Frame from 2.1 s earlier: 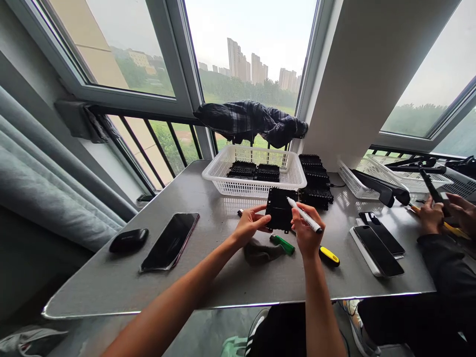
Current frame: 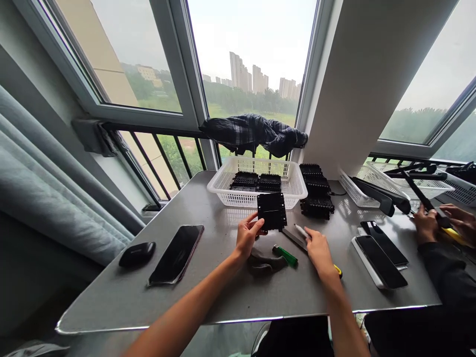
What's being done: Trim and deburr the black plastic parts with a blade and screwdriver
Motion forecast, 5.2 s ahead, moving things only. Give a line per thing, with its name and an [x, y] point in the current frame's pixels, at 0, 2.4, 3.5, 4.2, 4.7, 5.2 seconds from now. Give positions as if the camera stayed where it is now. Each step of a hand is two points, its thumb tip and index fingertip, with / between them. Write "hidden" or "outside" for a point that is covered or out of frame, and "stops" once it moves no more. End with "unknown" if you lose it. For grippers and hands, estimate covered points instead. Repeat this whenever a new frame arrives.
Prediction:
black plastic plate: [271, 211] [267, 178] stops
white marker pen: [303, 232] [310, 243] stops
black plastic plate: [318, 203] [318, 203] [319, 203] [281, 209] [274, 210] [268, 209]
left hand: [265, 220]/[262, 212] [258, 174]/[256, 173] [249, 215]/[254, 213] [261, 214]/[266, 213] [258, 219]/[261, 210] [253, 216]/[252, 208]
right hand: [309, 238]/[304, 227] [275, 182]/[278, 180] [327, 213]/[320, 208] [283, 226]/[275, 221] [280, 225]/[270, 221] [281, 257]/[278, 254]

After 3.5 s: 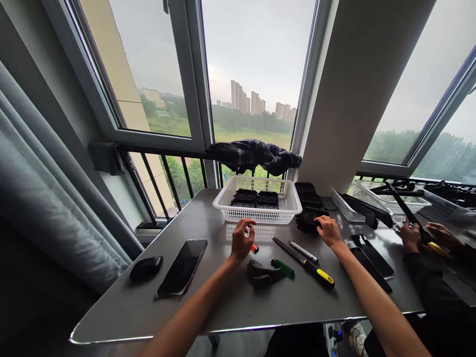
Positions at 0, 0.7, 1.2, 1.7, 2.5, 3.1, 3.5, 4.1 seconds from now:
black plastic plate: [314, 217] [279, 223] [273, 224] [267, 223] [269, 226] [279, 234] [283, 238] [285, 240]
green lighter: [283, 268] [283, 268] [283, 268] [281, 266] [277, 233] [272, 249] [273, 253] [273, 254]
left hand: [252, 228]/[256, 226] [263, 226]/[267, 226] [260, 231]/[262, 224] [255, 230]/[254, 222] [259, 232]/[256, 224] [267, 242]/[265, 233] [268, 245]/[268, 238] [268, 248]/[268, 240]
right hand: [320, 226]/[314, 222] [282, 237]/[274, 233] [279, 237]/[270, 233] [280, 267]/[277, 265] [273, 232]/[273, 235] [275, 239]/[271, 255] [275, 244]/[273, 255] [276, 246]/[274, 256]

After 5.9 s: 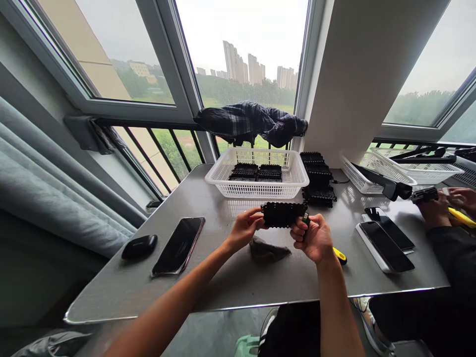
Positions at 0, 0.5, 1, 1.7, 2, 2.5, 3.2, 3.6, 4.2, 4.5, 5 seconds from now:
black plastic plate: [284, 214] [287, 215] [291, 218] [286, 212] [287, 213] [291, 218] [285, 213] [278, 202] [278, 217] stops
green lighter: [305, 225] [290, 228] [276, 231] [279, 231] [279, 230] [275, 235] [292, 227] [308, 215] [309, 214] [307, 213] [273, 234]
left hand: [268, 220]/[266, 213] [270, 222]/[268, 216] [269, 226]/[273, 219] [269, 222]/[269, 214] [270, 223]/[271, 215] [269, 225]/[272, 218] [270, 221]/[269, 214] [264, 214]/[261, 202] [269, 216]/[263, 215] [269, 219]/[262, 214] [268, 223]/[264, 217]
right hand: [309, 219]/[309, 228] [294, 221]/[293, 231] [279, 222]/[277, 235] [281, 220]/[280, 234] [281, 221]/[280, 235] [277, 225]/[276, 236] [296, 217]/[294, 229] [295, 213]/[300, 220] [291, 210]/[294, 211] [298, 207]/[298, 211] [275, 224]/[273, 241]

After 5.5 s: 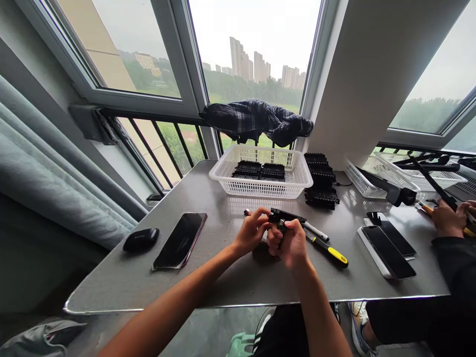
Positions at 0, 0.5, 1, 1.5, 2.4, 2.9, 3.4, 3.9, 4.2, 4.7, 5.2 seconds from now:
black plastic plate: [287, 216] [285, 214] [285, 214] [277, 211] [279, 203] [282, 206] [280, 207] [292, 221] [293, 224] [292, 223] [284, 215]
green lighter: [282, 230] [285, 227] [285, 227] [290, 227] [310, 217] [317, 218] [297, 227] [273, 238] [275, 238] [276, 238] [291, 232]
left hand: [270, 224]/[269, 219] [270, 222]/[268, 218] [269, 223]/[269, 219] [269, 216]/[263, 212] [263, 207]/[257, 203] [267, 209]/[263, 204] [268, 211]/[264, 206] [271, 220]/[271, 213] [270, 221]/[272, 217] [271, 221]/[271, 217] [268, 215]/[265, 210]
right hand: [285, 224]/[283, 237] [290, 221]/[288, 232] [290, 220]/[288, 231] [286, 218]/[288, 229] [292, 215]/[302, 218] [300, 213]/[311, 219] unknown

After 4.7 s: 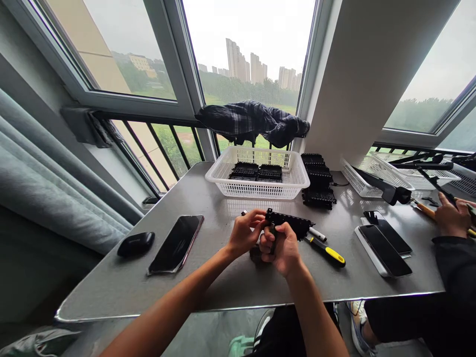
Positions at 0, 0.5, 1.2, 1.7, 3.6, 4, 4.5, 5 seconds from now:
black plastic plate: [289, 224] [281, 216] [281, 215] [288, 221] [277, 214] [284, 216] stops
green lighter: [273, 239] [288, 232] [296, 230] [276, 237] hidden [279, 235] [281, 236] [286, 232]
left hand: [267, 222]/[268, 218] [265, 217]/[262, 211] [267, 216]/[261, 211] [268, 221]/[268, 217] [270, 221]/[268, 213] [272, 225]/[275, 218] [273, 226]/[277, 218] [270, 224]/[272, 216]
right hand: [276, 228]/[275, 239] [291, 222]/[291, 234] [301, 221]/[300, 232] [279, 227]/[278, 237] unknown

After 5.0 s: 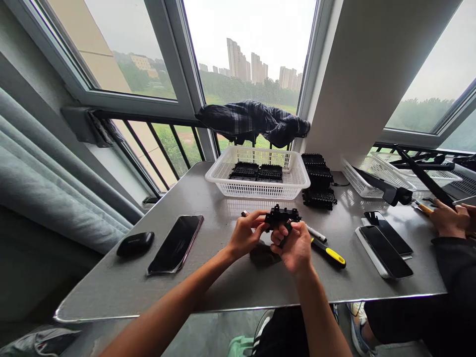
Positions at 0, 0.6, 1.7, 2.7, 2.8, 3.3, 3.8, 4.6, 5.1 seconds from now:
black plastic plate: [283, 216] [283, 216] [286, 219] [273, 211] [271, 210] [278, 218] [282, 210] [279, 207] [288, 217]
green lighter: [286, 233] [281, 236] [284, 234] [305, 226] [306, 226] [315, 219] [314, 221] [292, 228] [274, 240]
left hand: [269, 224]/[272, 217] [269, 225]/[274, 217] [270, 228]/[277, 220] [266, 216]/[263, 209] [266, 215]/[263, 207] [257, 205]/[267, 207] [271, 220]/[270, 207] [270, 221]/[266, 206] [271, 227]/[270, 213]

